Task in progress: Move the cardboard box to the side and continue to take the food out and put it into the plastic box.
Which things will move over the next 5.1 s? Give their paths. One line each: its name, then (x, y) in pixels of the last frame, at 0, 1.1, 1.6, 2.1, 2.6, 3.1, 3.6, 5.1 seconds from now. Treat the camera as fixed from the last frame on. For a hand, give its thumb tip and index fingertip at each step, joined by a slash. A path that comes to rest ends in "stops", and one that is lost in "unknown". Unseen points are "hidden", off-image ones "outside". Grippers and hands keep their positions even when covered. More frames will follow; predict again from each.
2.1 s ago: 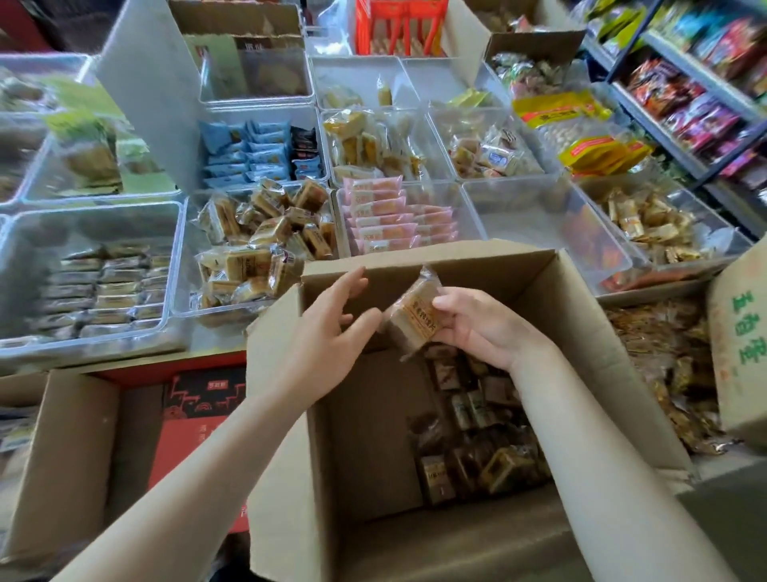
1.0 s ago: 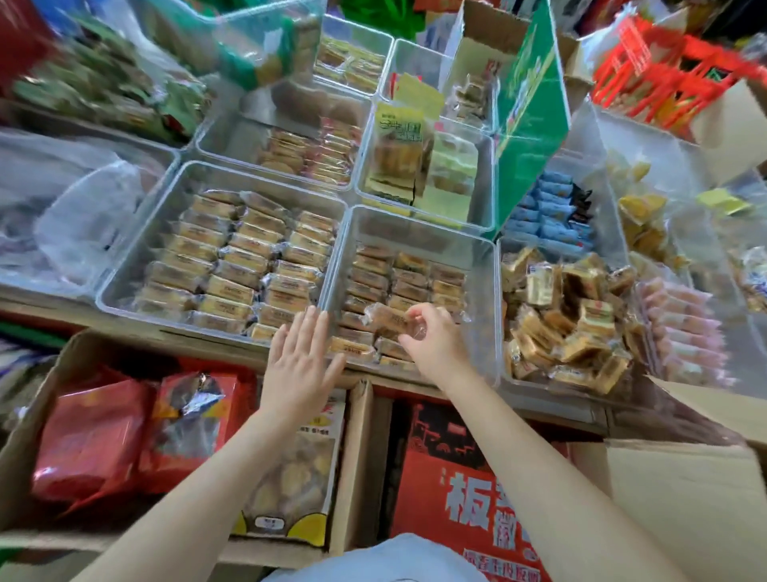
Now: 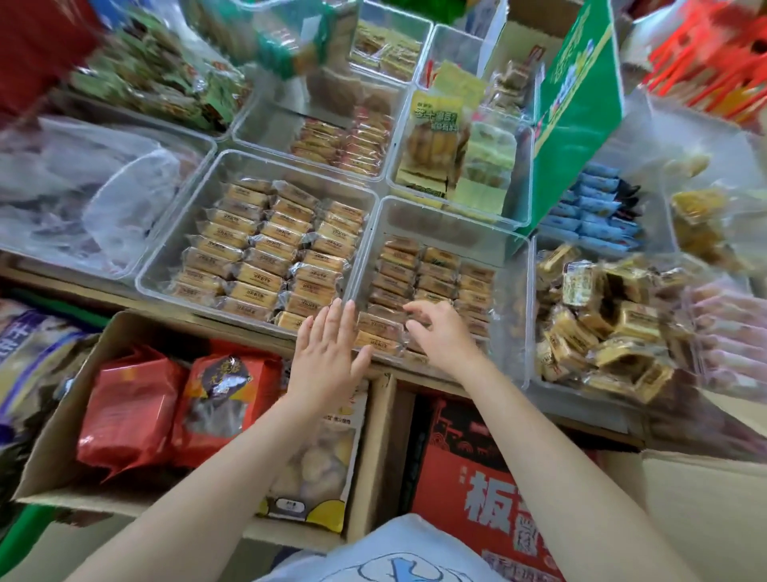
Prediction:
open brown cardboard box: (707, 504) (707, 504) outside (704, 454) stops
wrapped golden cake: hidden hidden hidden outside (551, 390) (407, 300) (381, 310) hidden
left hand: (367, 340)/(345, 299) outside outside outside (508, 369)/(496, 344) (369, 332)/(357, 302) (371, 331)/(364, 311) outside
right hand: (407, 320)/(401, 308) outside outside outside (566, 411)/(565, 381) (413, 312)/(415, 293) (383, 323)/(383, 296) outside

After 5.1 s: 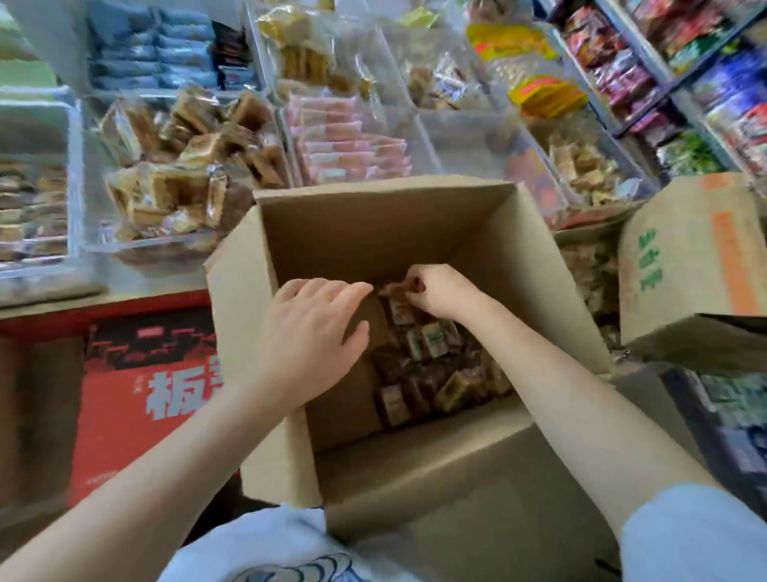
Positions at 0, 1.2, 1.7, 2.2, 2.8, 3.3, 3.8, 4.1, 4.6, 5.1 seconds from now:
wrapped golden cake: hidden (286, 218) outside outside outside outside outside outside outside outside
left hand: (367, 315)/(368, 280) (239, 211)/(226, 195) outside outside outside outside outside outside outside (319, 317)/(337, 293)
right hand: (406, 291)/(407, 285) (293, 249)/(300, 199) outside outside outside outside outside outside outside (374, 267)/(371, 278)

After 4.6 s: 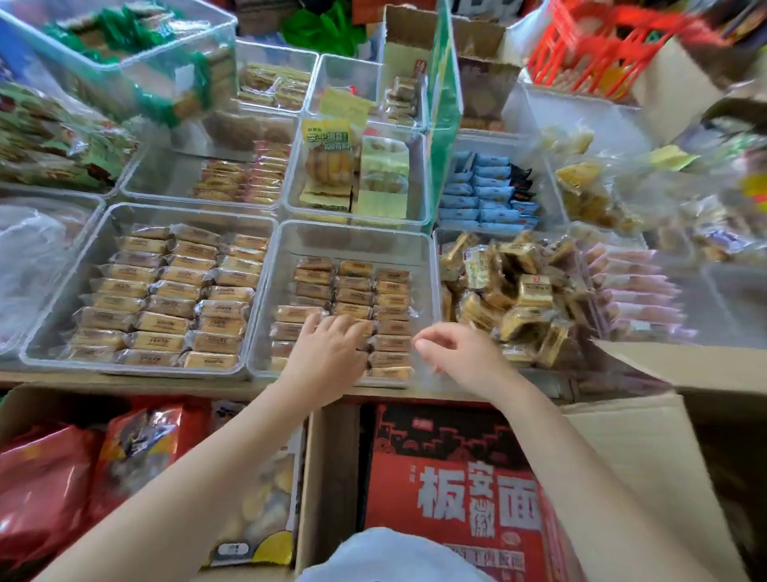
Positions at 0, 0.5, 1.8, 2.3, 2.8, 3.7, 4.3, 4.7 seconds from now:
wrapped golden cake: hidden hidden outside (485, 373) (359, 284) (308, 304) (313, 287) (313, 287)
left hand: (366, 348)/(367, 322) outside outside (517, 390)/(478, 354) (317, 314)/(287, 288) (299, 342)/(285, 305) (534, 482)/(536, 450) outside
right hand: (418, 341)/(410, 344) outside outside (514, 444)/(526, 375) (363, 299)/(376, 281) (308, 299)/(313, 280) (647, 463)/(626, 462) outside

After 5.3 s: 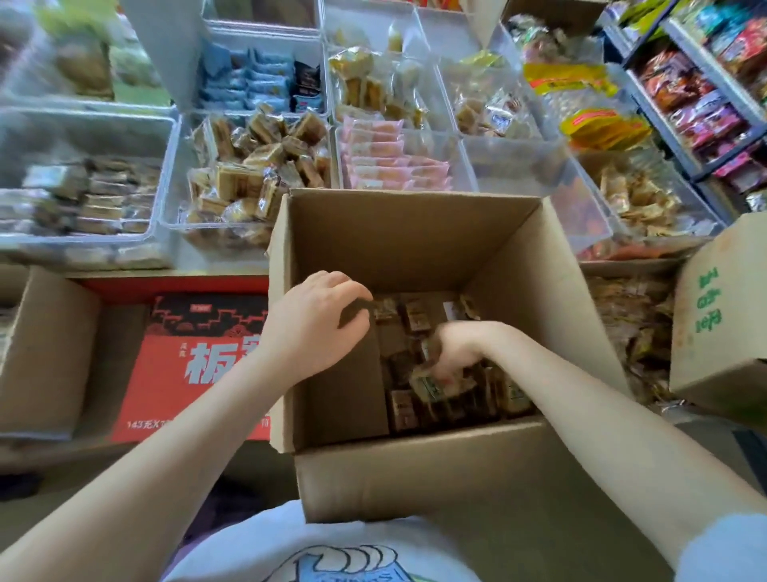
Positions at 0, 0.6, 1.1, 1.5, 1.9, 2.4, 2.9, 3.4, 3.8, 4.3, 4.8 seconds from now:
open brown cardboard box: (431, 342) (475, 321) (475, 321) (475, 321) (475, 321) (475, 321) (475, 321) (475, 321) (475, 321) (475, 321) (432, 349)
wrapped golden cake: (54, 179) (54, 179) (54, 179) (54, 179) (54, 179) (52, 173) (29, 175) stops
wrapped golden cake: (439, 382) (231, 201) (8, 175) outside (21, 180) (23, 186) stops
left hand: (365, 305)/(370, 294) (197, 186)/(217, 199) outside outside (5, 188)/(22, 181) (17, 192)/(25, 180) (17, 196)/(23, 183) (10, 189)/(23, 178) (112, 244)/(135, 231) (358, 270)/(373, 263) (364, 278)/(360, 274)
right hand: (436, 375)/(442, 372) (218, 206)/(224, 181) (13, 174)/(35, 191) (5, 150)/(16, 149) (31, 177)/(71, 180) (51, 170)/(72, 166) (32, 164)/(42, 167) (50, 167)/(54, 168) (143, 176)/(125, 182) (426, 288)/(425, 295) (442, 340)/(437, 338)

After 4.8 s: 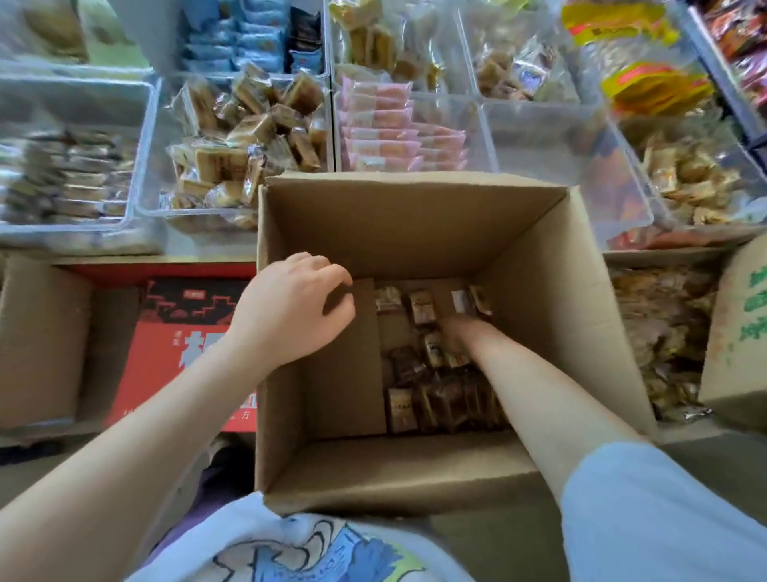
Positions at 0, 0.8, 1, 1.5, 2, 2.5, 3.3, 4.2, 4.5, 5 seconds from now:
open brown cardboard box: (437, 342) (405, 355) stops
wrapped golden cake: hidden (260, 166) (120, 151) outside (19, 141) (4, 136) stops
wrapped golden cake: hidden hidden hidden hidden hidden hidden hidden (415, 309) (163, 171) outside
left hand: (351, 289)/(348, 281) (176, 202)/(182, 176) (54, 215)/(67, 207) outside outside outside (341, 345)/(366, 321) (294, 297)/(315, 304) (100, 175)/(137, 167) outside
right hand: (447, 338)/(443, 333) (252, 166)/(252, 154) (97, 132)/(119, 140) outside outside/(25, 134) outside (443, 320)/(443, 330) (432, 318)/(440, 312) (164, 218)/(166, 193) outside

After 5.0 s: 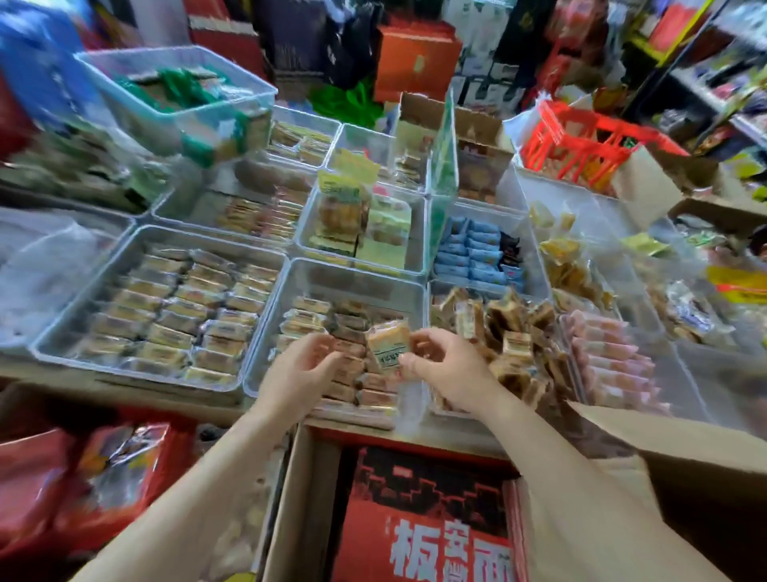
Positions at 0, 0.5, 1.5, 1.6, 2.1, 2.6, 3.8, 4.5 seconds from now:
open brown cardboard box: (677, 498) (677, 498) (677, 498) (677, 498) (659, 579) outside (617, 460) hidden
wrapped golden cake: (389, 348) (321, 280) (313, 293) (313, 293) (313, 293) (313, 293) (313, 293) hidden
wrapped golden cake: hidden hidden hidden hidden hidden hidden (395, 314) (331, 282)
left hand: (348, 353)/(341, 343) (292, 357)/(279, 328) (494, 494)/(490, 469) (605, 557)/(587, 506) outside/(657, 515) outside/(652, 517) (311, 329)/(307, 312) (328, 295)/(310, 273)
right hand: (397, 354)/(403, 346) (328, 284)/(329, 273) (598, 440)/(579, 436) (688, 483)/(664, 477) (655, 580)/(634, 561) (656, 552)/(639, 562) (407, 325)/(410, 312) (338, 288)/(339, 276)

